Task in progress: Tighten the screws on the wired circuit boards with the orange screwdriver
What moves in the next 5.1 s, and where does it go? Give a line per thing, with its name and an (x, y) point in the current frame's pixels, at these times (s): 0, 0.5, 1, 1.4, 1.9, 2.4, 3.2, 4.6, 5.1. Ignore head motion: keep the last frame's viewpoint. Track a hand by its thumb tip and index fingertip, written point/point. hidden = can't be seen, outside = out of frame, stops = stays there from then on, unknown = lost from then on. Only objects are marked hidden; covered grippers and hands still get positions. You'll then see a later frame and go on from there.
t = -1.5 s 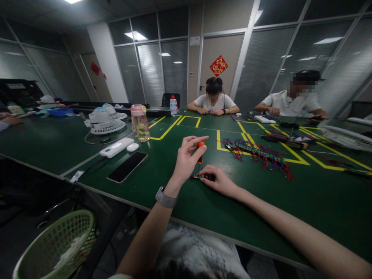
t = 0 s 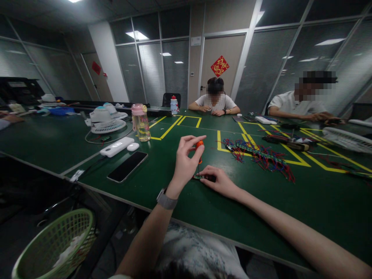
orange and black screwdriver: (200, 160) (198, 153) (180, 141) (192, 174) (191, 174) (174, 157) (179, 159) stops
small circuit board with wires: (201, 177) (201, 178) (200, 178) (200, 177) (200, 175) (199, 176) (284, 187) (284, 191) (308, 163)
left hand: (204, 146)/(205, 138) (199, 145)/(200, 134) (185, 140)/(185, 128) (195, 179)/(198, 176) (195, 179)/(199, 173) (186, 152)/(185, 149) (188, 155)/(188, 151) stops
right hand: (202, 180)/(197, 178) (204, 179)/(199, 180) (204, 179)/(198, 179) (202, 178)/(200, 181) (203, 177)/(202, 180) (200, 177)/(201, 178) (287, 191)/(289, 189) (289, 198)/(287, 197) (309, 168)/(309, 168)

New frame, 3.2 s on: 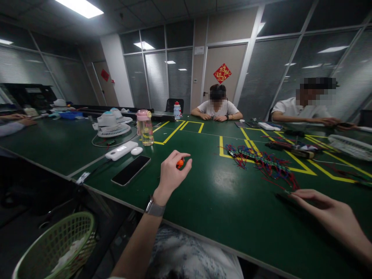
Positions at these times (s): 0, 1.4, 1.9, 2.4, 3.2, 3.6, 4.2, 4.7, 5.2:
small circuit board with wires: (288, 196) (288, 200) (312, 172) hidden hidden hidden hidden hidden hidden
right hand: (291, 200)/(293, 198) (294, 207)/(292, 206) (314, 176)/(314, 177) (295, 170)/(296, 177) (297, 166)/(293, 168) (242, 156)/(238, 155) (231, 155)/(229, 155) (228, 158)/(226, 157) (228, 158)/(225, 159)

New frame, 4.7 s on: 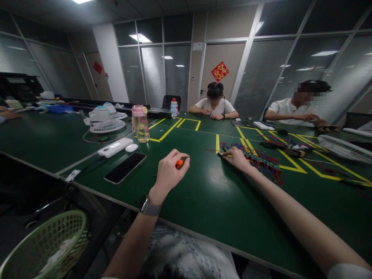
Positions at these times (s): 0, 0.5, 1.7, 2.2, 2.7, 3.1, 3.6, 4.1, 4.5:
orange and black screwdriver: (180, 163) (181, 163) (195, 162) (197, 164) (204, 164) (202, 166) (203, 167) (203, 169) (208, 166)
small circuit board with wires: (223, 155) (222, 155) (199, 190) stops
left hand: (188, 159)/(189, 158) (188, 159)/(189, 159) (192, 147)/(195, 154) (195, 149)/(197, 155) (209, 157)/(215, 155) (216, 164)/(216, 159) (206, 156)/(213, 149) (209, 156)/(216, 150) (215, 160)/(222, 155)
right hand: (224, 156)/(222, 155) (224, 157)/(221, 158) (201, 194)/(197, 191) (200, 194)/(197, 191) (200, 196)/(197, 192) (200, 195)/(197, 191) (200, 195)/(197, 192) (200, 195)/(197, 191) (201, 195)/(199, 194)

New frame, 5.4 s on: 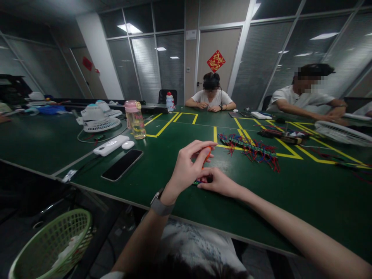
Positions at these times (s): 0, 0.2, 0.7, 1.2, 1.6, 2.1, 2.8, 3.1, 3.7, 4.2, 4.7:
orange and black screwdriver: (206, 157) (197, 155) (191, 159) (189, 160) (192, 162) (193, 161) (197, 160) (200, 161) (198, 160) (200, 162) (195, 159)
left hand: (210, 150)/(218, 146) (210, 150)/(208, 148) (200, 147)/(197, 145) (195, 147)/(194, 142) (195, 152)/(197, 142) (197, 148)/(201, 141) (201, 151)/(203, 143) (209, 155)/(210, 149) (206, 154)/(207, 149) (202, 150)/(210, 145) (204, 155)/(206, 143)

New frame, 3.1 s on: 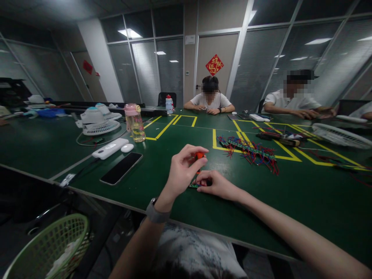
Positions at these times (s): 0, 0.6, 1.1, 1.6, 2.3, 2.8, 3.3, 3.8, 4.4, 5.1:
orange and black screwdriver: (199, 164) (196, 164) (198, 165) (194, 162) (196, 167) (193, 164) (189, 166) stops
left hand: (207, 159)/(208, 152) (204, 157)/(205, 153) (200, 154)/(208, 148) (203, 158)/(204, 147) (200, 157)/(205, 148) (192, 154)/(196, 141) (185, 156)/(190, 146) (185, 157)/(190, 146) (188, 159)/(185, 143) (197, 164)/(193, 150)

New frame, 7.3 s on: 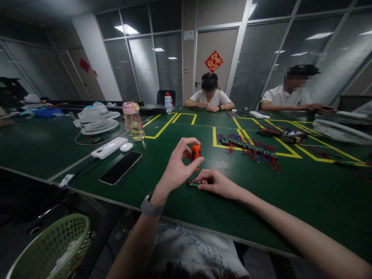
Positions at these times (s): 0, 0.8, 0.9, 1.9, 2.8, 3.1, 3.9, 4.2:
left hand: (202, 159)/(201, 146) (200, 147)/(203, 143) (200, 145)/(203, 144) (196, 146)/(208, 140) (201, 148)/(211, 140) (205, 151)/(209, 143) (201, 149)/(207, 143) (205, 152)/(206, 143)

